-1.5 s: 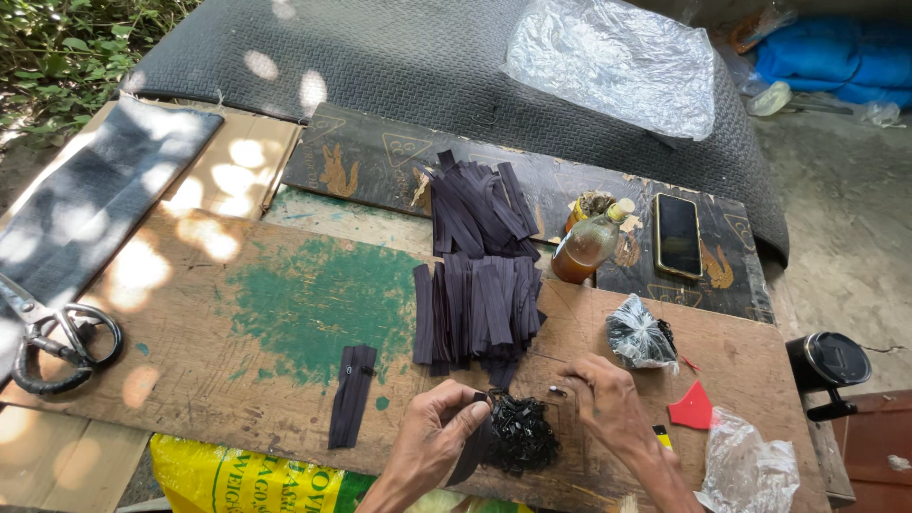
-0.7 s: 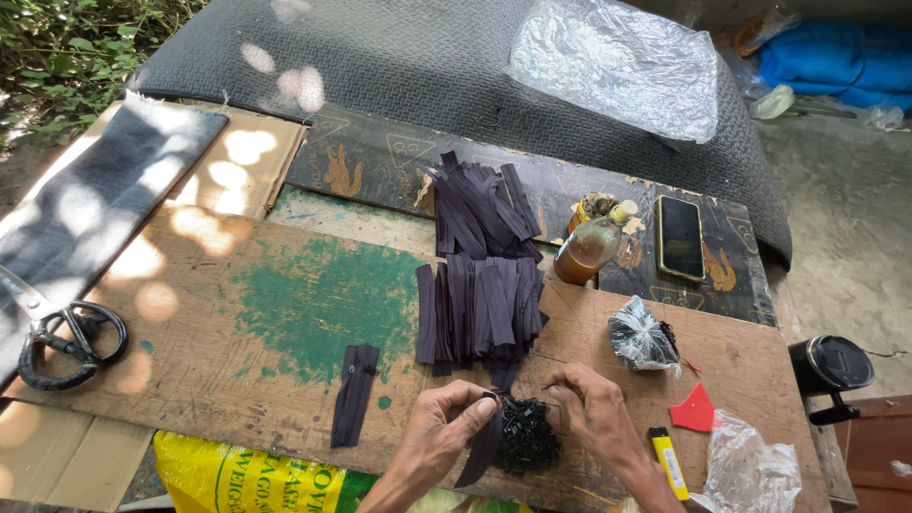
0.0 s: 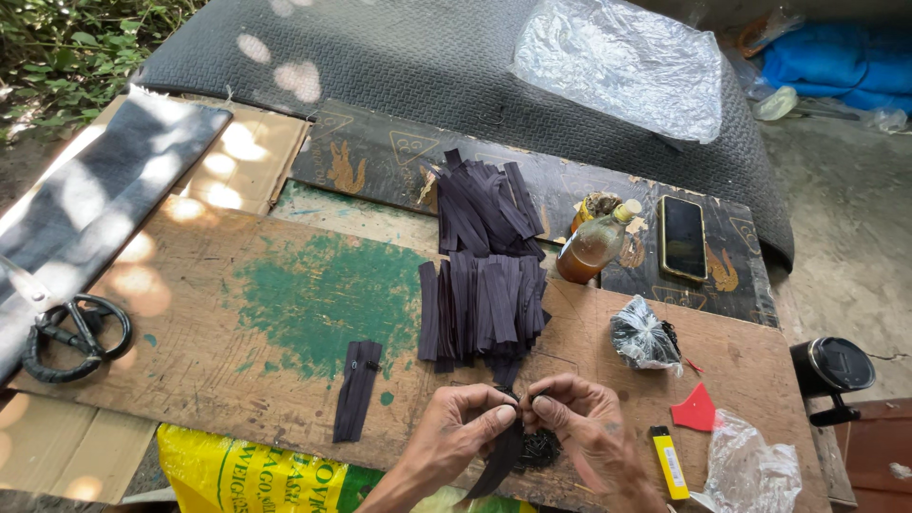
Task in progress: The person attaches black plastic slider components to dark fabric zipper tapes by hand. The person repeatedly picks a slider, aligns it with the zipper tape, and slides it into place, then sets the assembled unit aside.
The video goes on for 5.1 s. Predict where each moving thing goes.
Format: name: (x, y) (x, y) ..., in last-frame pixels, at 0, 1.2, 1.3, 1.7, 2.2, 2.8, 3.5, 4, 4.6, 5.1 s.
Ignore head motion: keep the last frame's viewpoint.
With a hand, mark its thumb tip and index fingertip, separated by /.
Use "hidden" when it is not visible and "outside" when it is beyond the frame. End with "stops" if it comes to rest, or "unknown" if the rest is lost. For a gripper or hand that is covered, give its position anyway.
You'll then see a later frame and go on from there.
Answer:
dark zipper tape: (503, 453) (498, 455) (500, 449) (510, 434) (515, 437) (515, 439) (509, 449) (511, 451) stops
left hand: (511, 412)/(517, 414) (515, 413)/(516, 419) (512, 407)/(514, 416) (509, 402)/(513, 410) (509, 421)/(511, 429) (510, 428)/(510, 434) (511, 414)/(515, 424) stops
right hand: (544, 406)/(535, 394) (525, 417)/(518, 409) (540, 398)/(533, 374) (531, 409)/(527, 380) (534, 436)/(531, 387) (530, 436)/(530, 389) (531, 430)/(524, 408) (534, 430)/(524, 412) (533, 429)/(527, 416) (531, 421)/(536, 400)

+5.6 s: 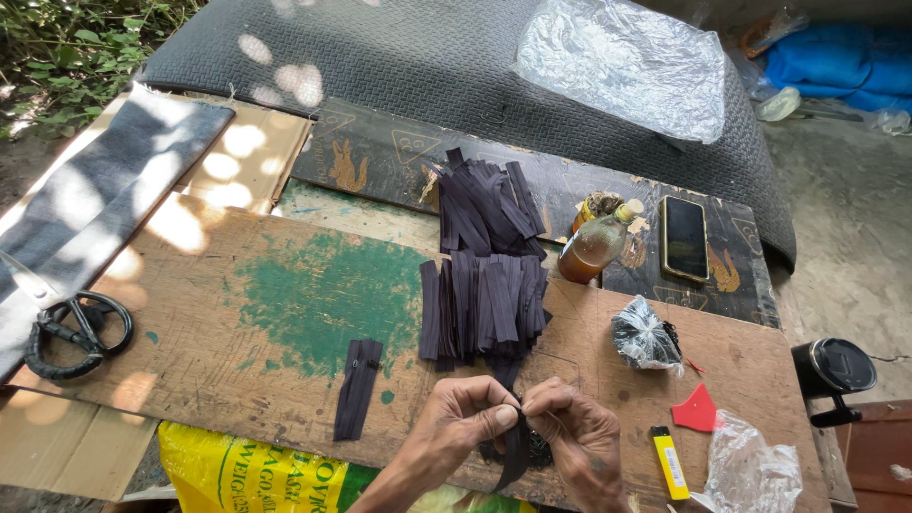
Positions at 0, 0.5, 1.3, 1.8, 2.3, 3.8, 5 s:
dark zipper tape: (516, 447) (512, 434) (489, 417) (499, 435) (495, 418) (506, 425) (505, 410)
black zipper slider: (520, 408) (523, 405) (504, 399) (509, 401) (505, 409) (509, 393) hidden
left hand: (515, 413)/(517, 417) (509, 402)/(512, 405) (491, 365)/(496, 380) (503, 387)/(505, 401) (483, 364)/(499, 382) (502, 380)/(491, 362) (513, 418)/(505, 348)
right hand: (528, 417)/(529, 414) (546, 416)/(543, 402) (509, 418)/(507, 413) (514, 405)/(517, 396) (514, 416)/(510, 409) (513, 399)/(515, 393) (522, 385)/(525, 378)

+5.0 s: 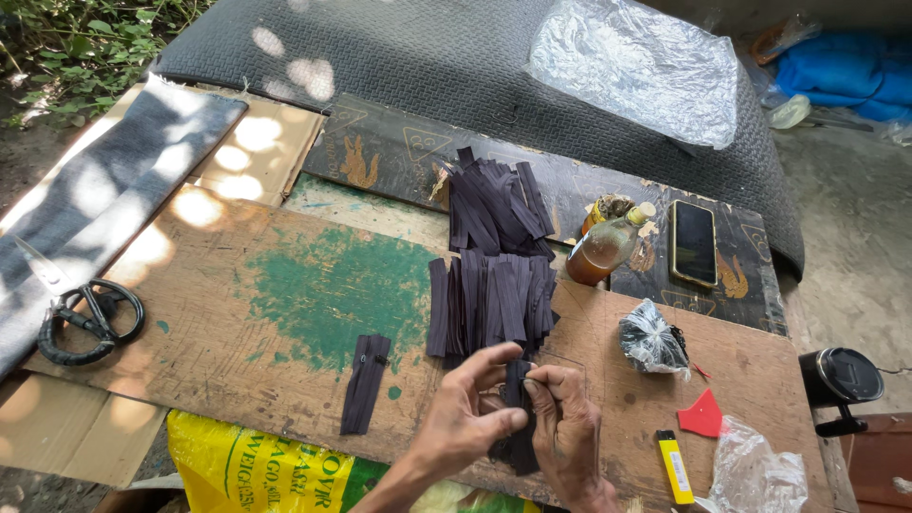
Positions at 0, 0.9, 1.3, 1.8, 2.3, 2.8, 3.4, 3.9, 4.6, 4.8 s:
dark zipper tape: (519, 409) (504, 424) (355, 405) (360, 385) stops
dark zipper tape: hidden hidden hidden (512, 369) (524, 369) (512, 417) (512, 419) (509, 421) (480, 416) (483, 422)
left hand: (523, 417)/(516, 348) (508, 371)/(505, 388) (396, 347)/(384, 352) (454, 353)/(442, 320) (485, 358)/(484, 334) (523, 390)/(524, 372) (519, 381)/(516, 385) (527, 401)/(521, 391) (493, 378)/(491, 383) (496, 382)/(496, 384)
right hand: (531, 385)/(534, 378) (518, 404)/(517, 402) (552, 399)/(552, 377) (521, 353)/(518, 324) (556, 376)/(552, 361) (536, 386)/(530, 380) (532, 395)/(528, 391) (538, 372)/(529, 372) (531, 384)/(523, 381) (525, 384)/(515, 387)

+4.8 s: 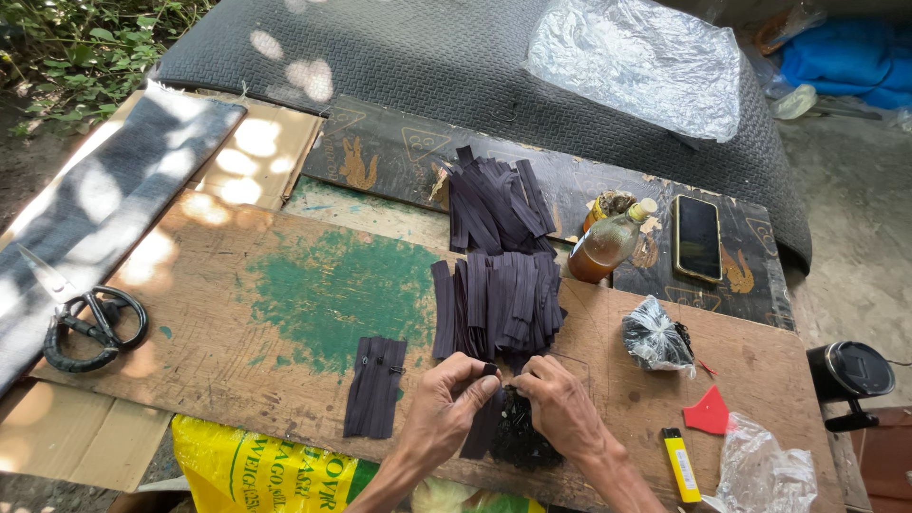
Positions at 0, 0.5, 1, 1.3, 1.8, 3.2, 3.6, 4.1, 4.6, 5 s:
dark zipper tape: (483, 422) (495, 434) (506, 434) (508, 445) (504, 447) (511, 420) (519, 420) (522, 426) (522, 434) (523, 435)
black zipper slider: (510, 382) (526, 388) (537, 383) (528, 397) (529, 400) (521, 388) (526, 393) (528, 407) (528, 418) (529, 417)
left hand: (496, 381)/(496, 383) (506, 389)/(510, 394) (517, 399)/(520, 396) (519, 403)/(524, 404) (522, 404)/(524, 415) (513, 390)/(513, 398) (515, 392)/(514, 402) (518, 408)/(515, 416) (518, 421)/(512, 429) (521, 419)/(513, 429)
right hand: (526, 382)/(516, 385) (534, 388)/(531, 382) (555, 386)/(544, 376) (547, 394)/(539, 384) (545, 398)/(534, 393) (531, 401)/(529, 379) (539, 400)/(537, 382) (542, 423)/(539, 376) (539, 436)/(533, 385) (539, 431)/(531, 394)

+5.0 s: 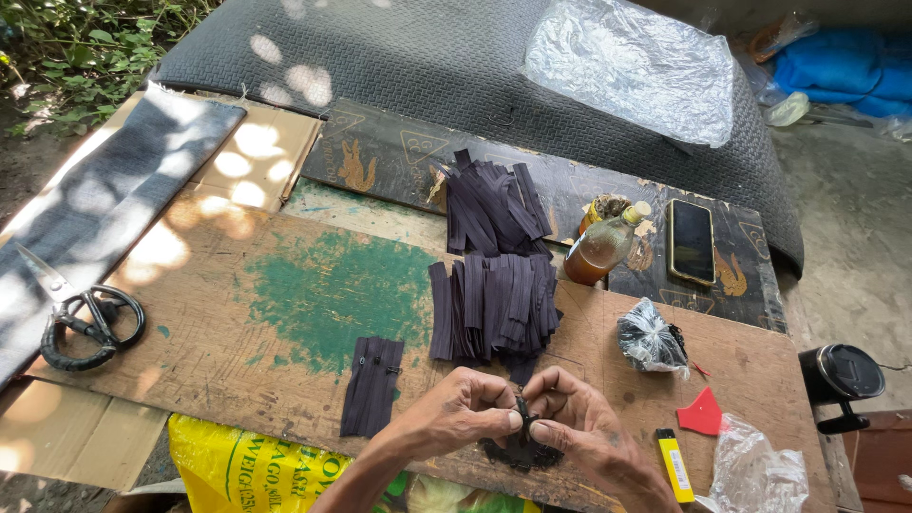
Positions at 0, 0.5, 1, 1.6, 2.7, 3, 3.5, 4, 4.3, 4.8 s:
left hand: (519, 418)/(511, 428) (518, 414)/(520, 418) (518, 411)/(523, 415) (514, 408)/(521, 413) (510, 410)/(519, 409) (512, 408)/(518, 407) (511, 409)/(518, 409) (521, 404)/(520, 409) stops
right hand: (536, 430)/(529, 394) (531, 428)/(531, 411) (535, 433)/(531, 432) (536, 416)/(529, 398) (533, 420)/(525, 399) (532, 419)/(525, 400) (532, 420)/(526, 401) (531, 415)/(532, 403) (540, 412)/(544, 393) (534, 410)/(535, 402)

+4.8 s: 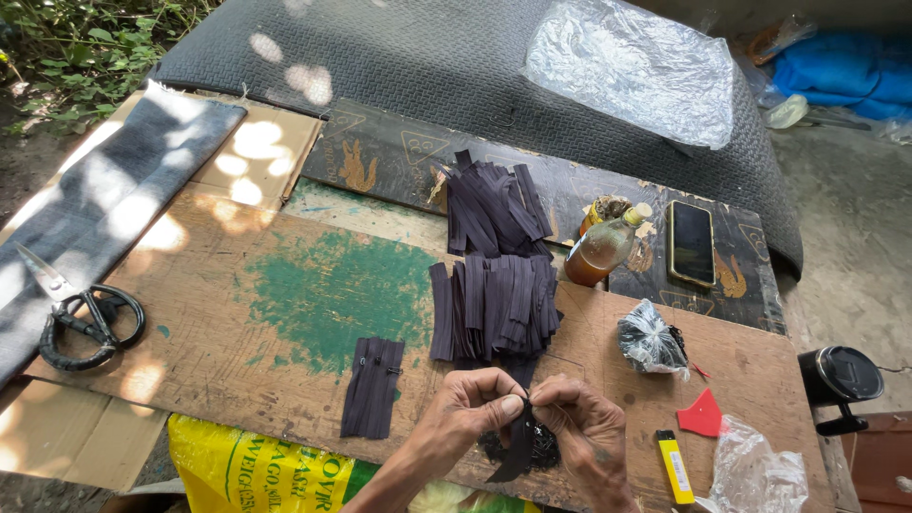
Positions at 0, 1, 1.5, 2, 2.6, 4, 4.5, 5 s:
dark zipper tape: (519, 443) (509, 425) (517, 425) (515, 416) (502, 424) (506, 453) (498, 448) (508, 419)
black zipper slider: (527, 402) (522, 403) (518, 391) (521, 394) (519, 398) (528, 398) (521, 389) (518, 385)
left hand: (520, 401)/(526, 406) (515, 387)/(515, 393) (514, 383)/(512, 393) (498, 367)/(509, 377) (516, 410)/(518, 374) (522, 405)/(530, 408) (518, 402)/(522, 405) (509, 387)/(514, 394)
right hand: (535, 411)/(536, 403) (517, 420)/(531, 395) (523, 397)/(526, 378) (528, 396)/(530, 394) (525, 404)/(524, 393) (538, 403)/(531, 396) (531, 396)/(524, 383) (529, 396)/(534, 368)

